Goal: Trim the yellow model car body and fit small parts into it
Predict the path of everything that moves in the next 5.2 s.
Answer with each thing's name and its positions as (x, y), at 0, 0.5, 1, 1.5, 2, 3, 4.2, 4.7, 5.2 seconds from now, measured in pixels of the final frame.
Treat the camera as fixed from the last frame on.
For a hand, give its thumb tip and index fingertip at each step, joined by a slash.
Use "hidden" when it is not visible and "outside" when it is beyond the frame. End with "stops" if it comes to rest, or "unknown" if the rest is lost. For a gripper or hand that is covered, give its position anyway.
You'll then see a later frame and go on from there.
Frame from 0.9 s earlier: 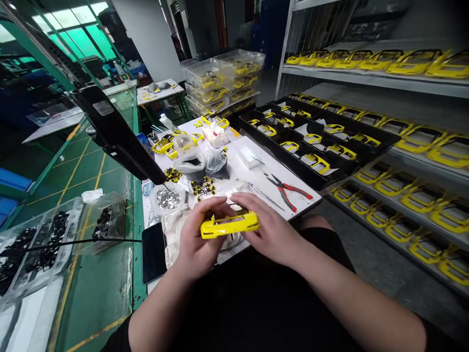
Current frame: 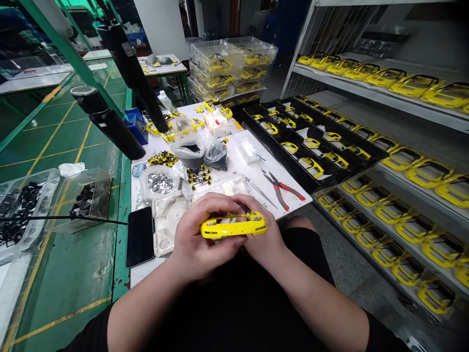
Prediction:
yellow model car body: (234, 226) (235, 229) (255, 235) (263, 240) (252, 237) (260, 223) (248, 219) (251, 224) (254, 223)
left hand: (249, 240)/(242, 214) (251, 258)/(239, 205) (281, 259)/(286, 205) (282, 259)/(297, 203) (277, 261)/(294, 201) (267, 238)/(274, 178) (262, 241)/(251, 194) (266, 245)/(257, 197) (267, 242)/(258, 196)
right hand: (238, 212)/(231, 202) (236, 226)/(233, 198) (264, 251)/(257, 236) (257, 241)/(257, 246) (251, 236)/(249, 245) (273, 187)/(264, 196) (267, 214)/(261, 205) (268, 223)/(269, 229) (270, 218)/(266, 228)

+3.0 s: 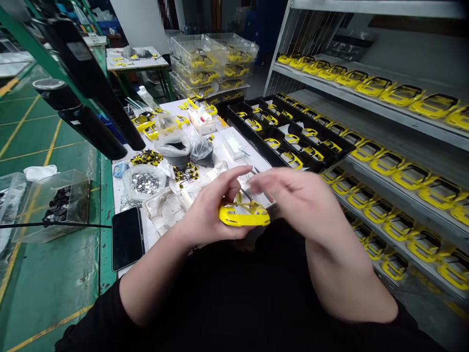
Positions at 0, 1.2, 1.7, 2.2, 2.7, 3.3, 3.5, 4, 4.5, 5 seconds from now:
yellow model car body: (244, 212) (233, 209) (235, 213) (237, 212) (235, 207) (234, 207) (234, 206) (235, 206) (237, 208) (236, 210)
left hand: (251, 226)/(254, 170) (246, 227)/(234, 186) (249, 231)/(240, 188) (250, 228)/(241, 187) (249, 238)/(241, 186) (250, 245)/(241, 194) (249, 226)/(242, 193) (247, 231)/(241, 187) (247, 235)/(241, 191) (247, 225)/(243, 195)
right hand: (255, 179)/(247, 188) (252, 205)/(246, 197) (249, 210)/(252, 216) (251, 205)/(249, 215) (260, 215)/(248, 198) (260, 212)/(248, 199) (260, 211)/(247, 197) (261, 211)/(249, 199) (264, 214)/(251, 200) (261, 216)/(250, 200)

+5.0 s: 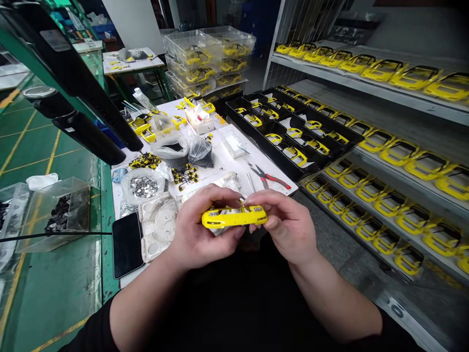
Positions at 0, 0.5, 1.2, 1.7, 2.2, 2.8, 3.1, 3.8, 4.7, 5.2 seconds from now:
yellow model car body: (234, 216) (235, 215) (236, 215) (237, 212) (240, 211) (245, 218) (247, 219) (242, 216) (240, 217) (240, 219)
left hand: (247, 232)/(241, 200) (246, 242)/(241, 195) (249, 244)/(237, 198) (246, 254)/(233, 198) (234, 230)/(225, 209) (247, 245)/(228, 213) (253, 254)/(232, 214) (246, 245)/(227, 215) (259, 250)/(244, 201) (255, 237)/(249, 210)
right hand: (262, 223)/(249, 204) (265, 223)/(251, 204) (266, 221)/(252, 203) (266, 219)/(252, 202) (270, 219)/(255, 202) (277, 230)/(259, 209) (282, 234)/(263, 211) (275, 226)/(259, 205) (271, 226)/(257, 205) (270, 229)/(255, 207)

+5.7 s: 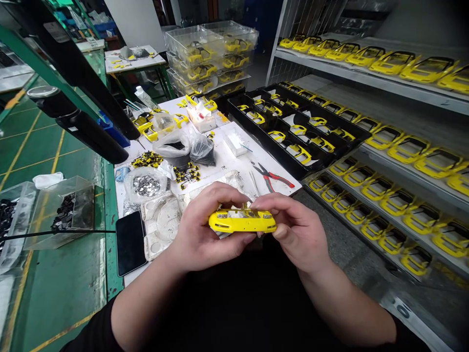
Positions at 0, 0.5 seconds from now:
right hand: (274, 232)/(259, 207) (260, 208)/(250, 203)

